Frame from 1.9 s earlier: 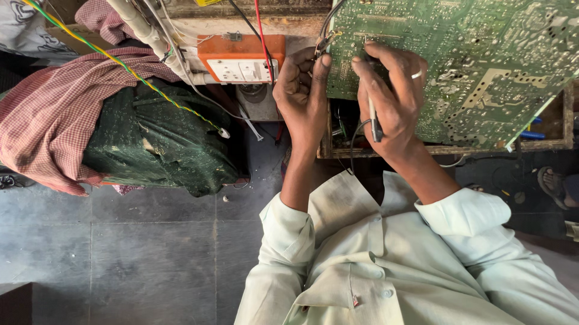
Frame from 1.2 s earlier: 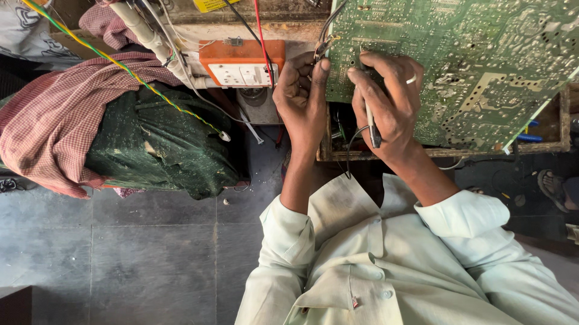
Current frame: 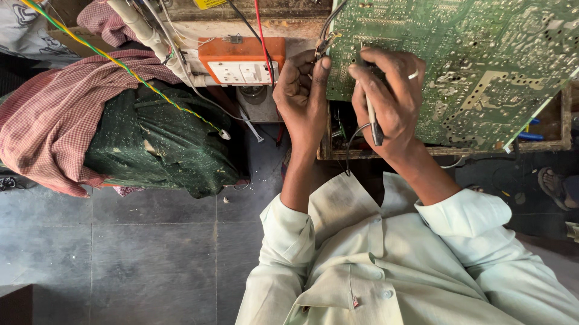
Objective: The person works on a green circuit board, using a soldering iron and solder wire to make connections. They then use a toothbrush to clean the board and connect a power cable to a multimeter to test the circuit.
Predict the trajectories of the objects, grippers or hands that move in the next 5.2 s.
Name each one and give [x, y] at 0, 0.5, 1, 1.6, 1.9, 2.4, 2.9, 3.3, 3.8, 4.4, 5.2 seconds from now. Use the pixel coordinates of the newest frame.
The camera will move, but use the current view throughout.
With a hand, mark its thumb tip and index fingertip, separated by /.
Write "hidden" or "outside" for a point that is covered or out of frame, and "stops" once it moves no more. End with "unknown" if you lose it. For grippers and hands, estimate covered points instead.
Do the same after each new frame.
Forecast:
green and brown circuit board: [450, 61] [452, 60] [452, 59] [459, 53] [463, 51] [459, 51] [459, 52] [456, 62] [407, 63] [460, 63] [473, 54]
pen-shaped soldering iron: [371, 110] [377, 109] [375, 101] [398, 94] [402, 93] [405, 96] [397, 96] [383, 110] [371, 202] stops
AV cable with red and yellow plugs: [321, 48] [320, 49] [320, 48] [318, 50] [318, 49] [317, 49] [317, 48] [306, 51] [297, 50] [314, 55] [327, 50]
left hand: [326, 61]/[319, 54] [325, 61]/[318, 55] [324, 61]/[319, 54] [324, 61]/[318, 57] [323, 62]/[318, 56] [323, 61]/[317, 56] [322, 61]/[316, 56] [314, 64]/[308, 55] [308, 61]/[301, 67] [329, 65]/[318, 55] [336, 59]/[329, 52]
right hand: [358, 76]/[353, 65] [361, 72]/[359, 61] [362, 63]/[357, 51] [388, 58]/[389, 44] [391, 59]/[391, 45] [386, 61]/[385, 50] [384, 62]/[382, 55] [379, 78]/[380, 64] [511, 190]/[502, 176] [538, 108]/[536, 99] [536, 51]/[546, 49]

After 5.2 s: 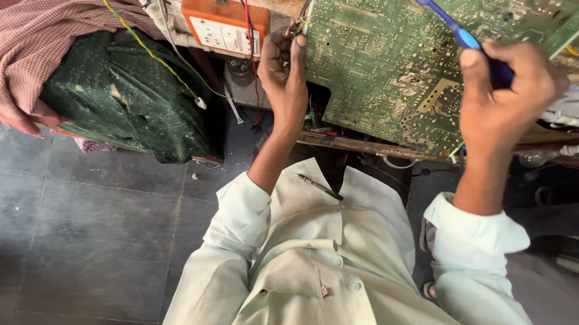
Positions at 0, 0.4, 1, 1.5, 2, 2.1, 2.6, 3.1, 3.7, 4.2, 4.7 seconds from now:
green and brown circuit board: [416, 59] [412, 46] [408, 43] [405, 49] [405, 44] [411, 41] [410, 38] [400, 48] [398, 50] [405, 43] [411, 41]
blue toothbrush: [463, 36] [372, 68] [374, 67] [384, 46] [383, 56] [383, 52] [388, 60] [423, 29] [419, 29] [399, 27] [361, 68]
right hand: [462, 63]/[472, 66] [402, 66]/[396, 78] [406, 63]/[403, 72] [412, 51]/[416, 57] [410, 55]/[413, 61] [413, 48]/[416, 54] [418, 59]/[414, 69] [418, 55]/[417, 61] [420, 49]/[417, 58] [409, 39]/[407, 51] [398, 55]/[397, 60]

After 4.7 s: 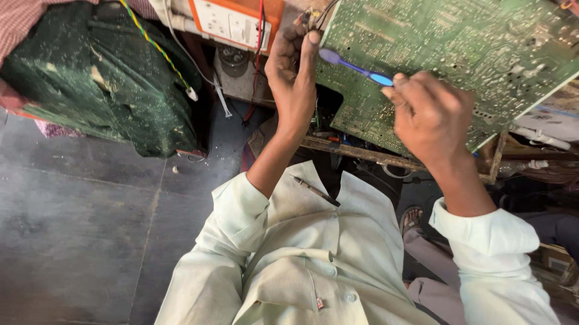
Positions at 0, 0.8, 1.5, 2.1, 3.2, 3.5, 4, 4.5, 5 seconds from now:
green and brown circuit board: [432, 56] [401, 71] [383, 70] [397, 70] [424, 78] [441, 77] [458, 165] [455, 221] [461, 221]
blue toothbrush: [380, 79] [500, 154] [500, 169] stops
black power cable with plug: hidden hidden hidden [529, 205] [508, 190] [515, 192] [518, 245] hidden hidden
AV cable with red and yellow plugs: [309, 19] [314, 13] [350, 2] [342, 3] outside [363, 13] [550, 315] outside outside
left hand: [314, 38]/[310, 29] [277, 11]/outside [320, 2]/outside [317, 20]/outside [309, 19]/outside [329, 17]/outside [383, 152]/[395, 134] [366, 303]/[399, 281] [373, 260]/[397, 267]
right hand: [416, 69]/[415, 74] [508, 163]/[514, 166] [423, 193]/[429, 189] outside [544, 131]/[544, 100] [558, 138]/[558, 109] [567, 212]/[534, 202] [569, 246]/[540, 249] [556, 245]/[548, 237]

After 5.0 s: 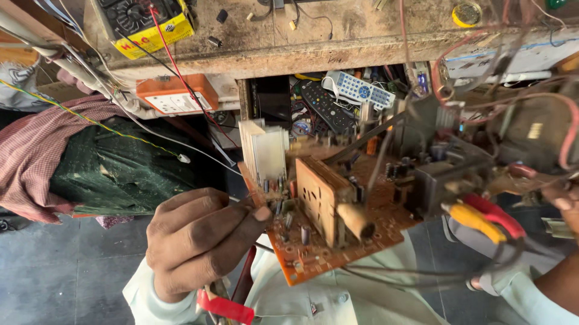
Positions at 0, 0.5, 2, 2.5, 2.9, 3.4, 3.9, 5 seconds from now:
green and brown circuit board: [398, 176] [352, 85] [339, 70] stops
black power cable with plug: hidden hidden hidden hidden [296, 184] [210, 182] [170, 140] [182, 119]
AV cable with red and yellow plugs: [226, 307] [248, 166] [236, 165] [256, 165] stops
left hand: [261, 222]/[257, 218] [260, 131]/[253, 116] [230, 154]/[216, 149] [273, 187]/[265, 190] [295, 192]/[300, 199] [215, 185]/[220, 183] [175, 145]/[168, 141] [183, 117]/[184, 132]
right hand: [555, 168]/[546, 164] [488, 121]/[506, 99] [454, 147]/[453, 152] [351, 182]/[350, 168] [313, 197]/[311, 190] [320, 202]/[312, 191] [345, 191]/[342, 182] [346, 185]/[342, 179]

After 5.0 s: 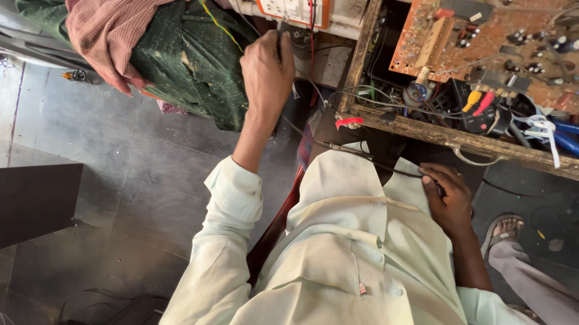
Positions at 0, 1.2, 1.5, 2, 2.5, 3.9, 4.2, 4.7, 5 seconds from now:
black power cable with plug: [280, 32] [271, 16] stops
left hand: [285, 31]/[279, 51] outside/[283, 20] outside/[286, 22] [280, 14]/outside [288, 26]/outside [287, 19]/outside stops

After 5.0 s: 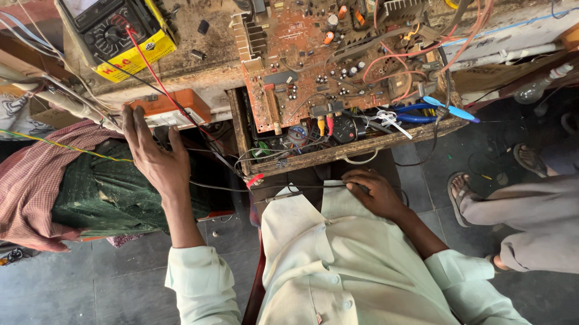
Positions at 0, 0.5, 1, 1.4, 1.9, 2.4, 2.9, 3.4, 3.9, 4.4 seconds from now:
left hand: [173, 130]/[137, 107] [172, 131]/[137, 107] [172, 130]/[137, 107] [172, 130]/[138, 107] [172, 131]/[138, 107] [172, 125]/[132, 103] [153, 116]/[91, 94] [144, 118]/[73, 101] [178, 121]/[98, 95] [169, 122]/[143, 113]
right hand: [348, 186]/[345, 181] [348, 186]/[345, 180] [348, 186]/[346, 181] [348, 186]/[345, 181] [349, 186]/[346, 181] [350, 183]/[347, 175] [338, 174]/[337, 169] [331, 150]/[327, 138] [346, 149]/[342, 142] [330, 152]/[332, 146]

